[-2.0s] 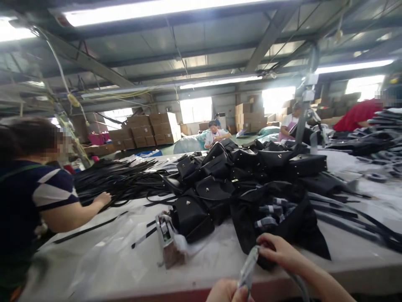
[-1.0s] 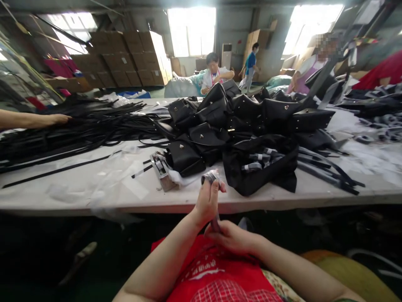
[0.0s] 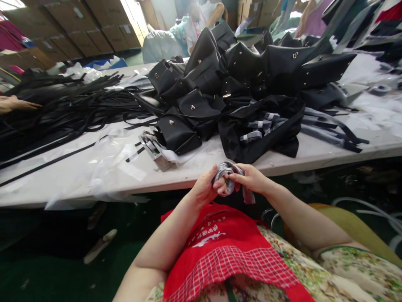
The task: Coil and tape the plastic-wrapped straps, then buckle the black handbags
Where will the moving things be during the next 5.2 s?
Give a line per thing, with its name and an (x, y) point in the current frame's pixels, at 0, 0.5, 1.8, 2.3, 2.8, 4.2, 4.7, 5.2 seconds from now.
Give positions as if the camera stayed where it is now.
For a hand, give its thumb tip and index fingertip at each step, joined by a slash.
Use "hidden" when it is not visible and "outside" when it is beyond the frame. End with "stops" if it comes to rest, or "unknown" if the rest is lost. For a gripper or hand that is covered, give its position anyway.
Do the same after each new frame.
plastic-wrapped black strap: (227, 176) (226, 165) (233, 169) (206, 172) (210, 177) (191, 219) (193, 208) (192, 201)
left hand: (217, 163)/(227, 178) (217, 155)/(226, 161) (226, 175)/(220, 184) (203, 157)/(209, 161) (200, 160)/(215, 174) (188, 206)/(197, 209) (189, 198)/(198, 202) (187, 198)/(195, 200)
right hand: (228, 176)/(227, 177) (225, 168)/(222, 175) (237, 166)/(238, 173) (208, 195)/(206, 204) (216, 171)/(209, 185) (218, 137)/(218, 135) (191, 147)/(195, 150) (176, 133)/(179, 133)

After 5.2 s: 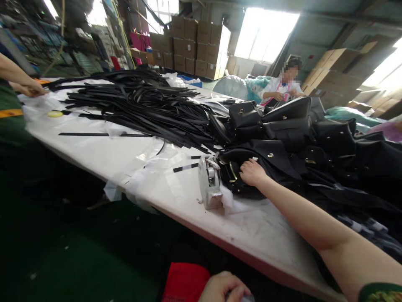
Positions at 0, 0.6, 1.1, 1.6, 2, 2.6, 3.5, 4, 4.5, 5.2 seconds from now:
plastic-wrapped black strap: (247, 299) outside outside outside outside outside outside outside outside outside
black handbag with gold clasp: (278, 163) (290, 164) (281, 167) stops
black handbag with silver ornament: (242, 170) (253, 154) (246, 153) stops
white paper strip: hidden hidden hidden hidden (239, 189) outside outside outside outside outside
left hand: (245, 288)/(249, 295) (238, 286)/(245, 296) (240, 285)/(245, 294) (249, 292)/outside outside outside outside outside outside outside
right hand: (239, 172)/(241, 172) (249, 150)/(250, 147) (241, 185)/(243, 188) (239, 179)/(240, 179) (245, 183)/(245, 182) outside/(309, 295) outside outside outside outside

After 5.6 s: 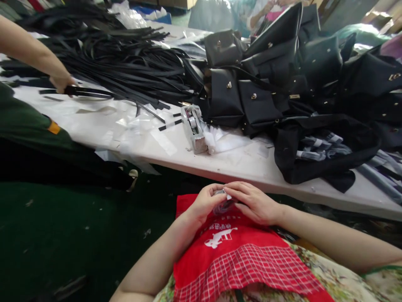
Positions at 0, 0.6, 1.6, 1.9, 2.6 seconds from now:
plastic-wrapped black strap: (222, 200) (202, 196) (197, 183) (200, 184) (224, 189)
white paper strip: (227, 196) (202, 195) (198, 184) (201, 184) (224, 192)
left hand: (230, 196)/(228, 190) (208, 196)/(205, 190) (202, 189)/(198, 179) (203, 190)/(200, 179) (220, 191)/(222, 187)
right hand: (237, 204)/(223, 192) (195, 134)/(197, 138) (203, 184)/(209, 188) (202, 189)/(210, 192) (219, 194)/(217, 190)

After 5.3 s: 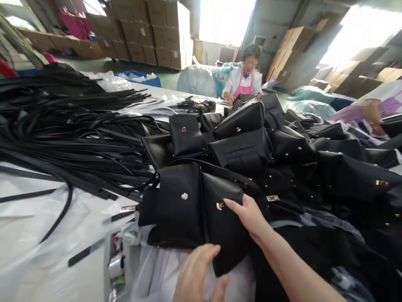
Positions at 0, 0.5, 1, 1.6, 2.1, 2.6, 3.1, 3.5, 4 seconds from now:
black handbag with gold clasp: (226, 220) hidden hidden outside outside outside hidden hidden hidden
left hand: (218, 266)/(217, 241) outside unknown
right hand: (225, 199)/(223, 196) outside unknown

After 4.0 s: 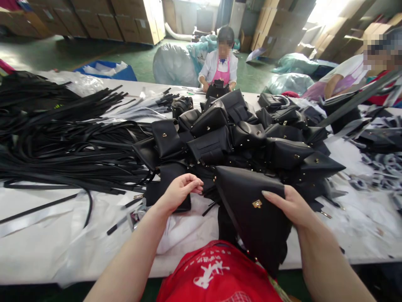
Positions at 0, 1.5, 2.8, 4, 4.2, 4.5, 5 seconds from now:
black handbag with gold clasp: (254, 214) (246, 216) (249, 218) (247, 219) stops
left hand: (202, 181)/(199, 185) (233, 228)/(231, 223) (230, 228)/(231, 229) (233, 236)/(231, 241) (231, 230)/(229, 233) (232, 236)/(232, 240) (222, 218)/(218, 223)
right hand: (260, 196)/(255, 195) (238, 220)/(235, 230) (239, 221)/(236, 234) (239, 224)/(236, 241) (235, 221)/(232, 231) (234, 216)/(230, 223) (236, 219)/(231, 233)

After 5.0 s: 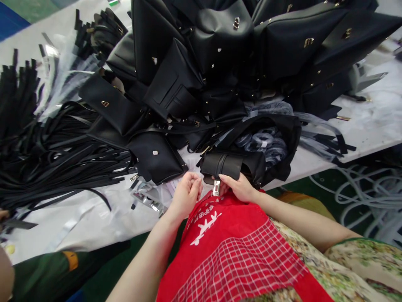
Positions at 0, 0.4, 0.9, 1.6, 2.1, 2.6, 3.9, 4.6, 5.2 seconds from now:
left hand: (204, 179)/(202, 184) (212, 187)/(215, 195) (212, 187)/(216, 194) (209, 187)/(212, 191) (210, 183)/(209, 183) (211, 188)/(212, 191) (209, 189)/(212, 190) (213, 193)/(216, 195) (216, 182)/(218, 182)

